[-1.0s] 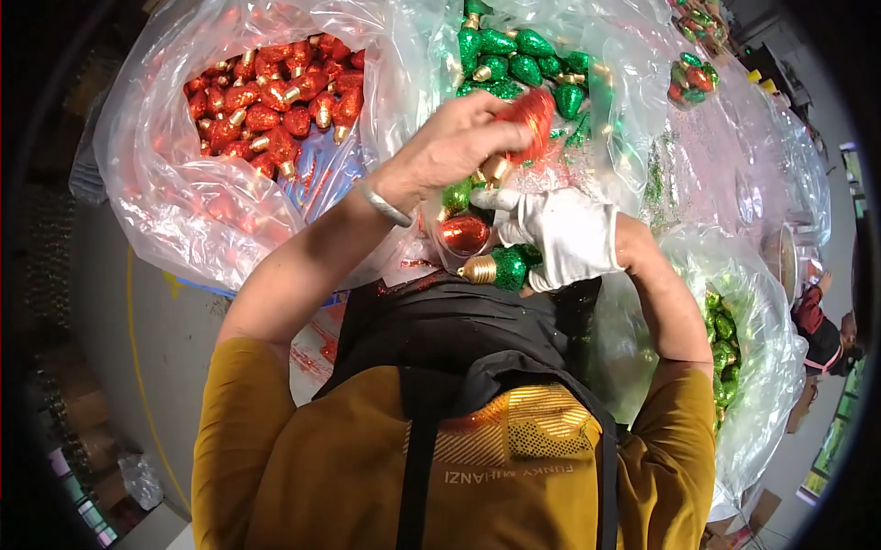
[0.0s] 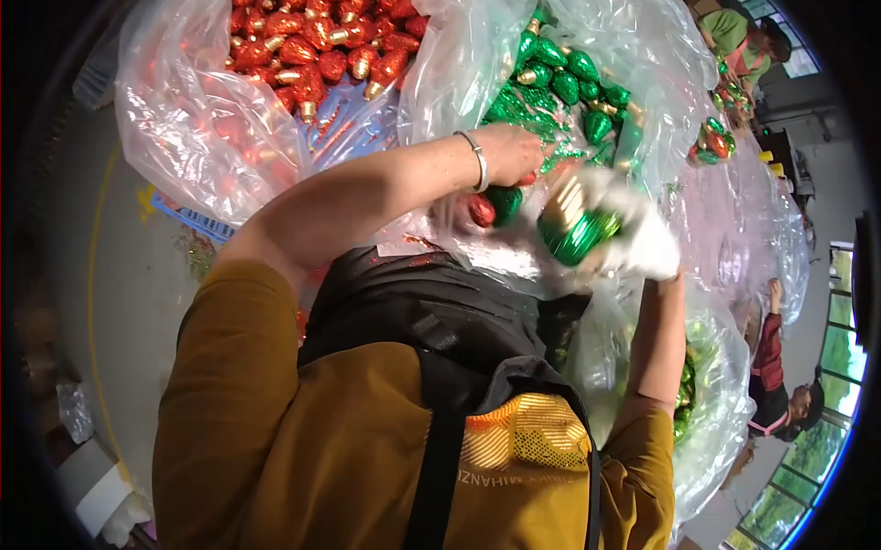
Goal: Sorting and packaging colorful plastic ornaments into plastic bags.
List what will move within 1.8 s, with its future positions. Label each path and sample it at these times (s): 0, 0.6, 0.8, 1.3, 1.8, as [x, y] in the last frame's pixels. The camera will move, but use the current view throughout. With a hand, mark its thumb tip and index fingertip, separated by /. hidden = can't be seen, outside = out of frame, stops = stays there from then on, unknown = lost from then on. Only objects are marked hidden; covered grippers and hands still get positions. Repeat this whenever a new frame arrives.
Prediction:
green glitter bulb ornament: [571, 231] [554, 165] [542, 171] [511, 137] [491, 146]
small clear bag of ornaments: [490, 206] [496, 197] [480, 188] stops
left hand: [519, 169]/[552, 153] [521, 165]/[520, 163] [507, 159]/[508, 161] [471, 146]/[477, 127] [469, 147]/[486, 114]
right hand: [577, 257]/[565, 200] [554, 173]/[567, 153] [550, 177]/[564, 156] [524, 158]/[523, 126] [530, 164]/[511, 152]

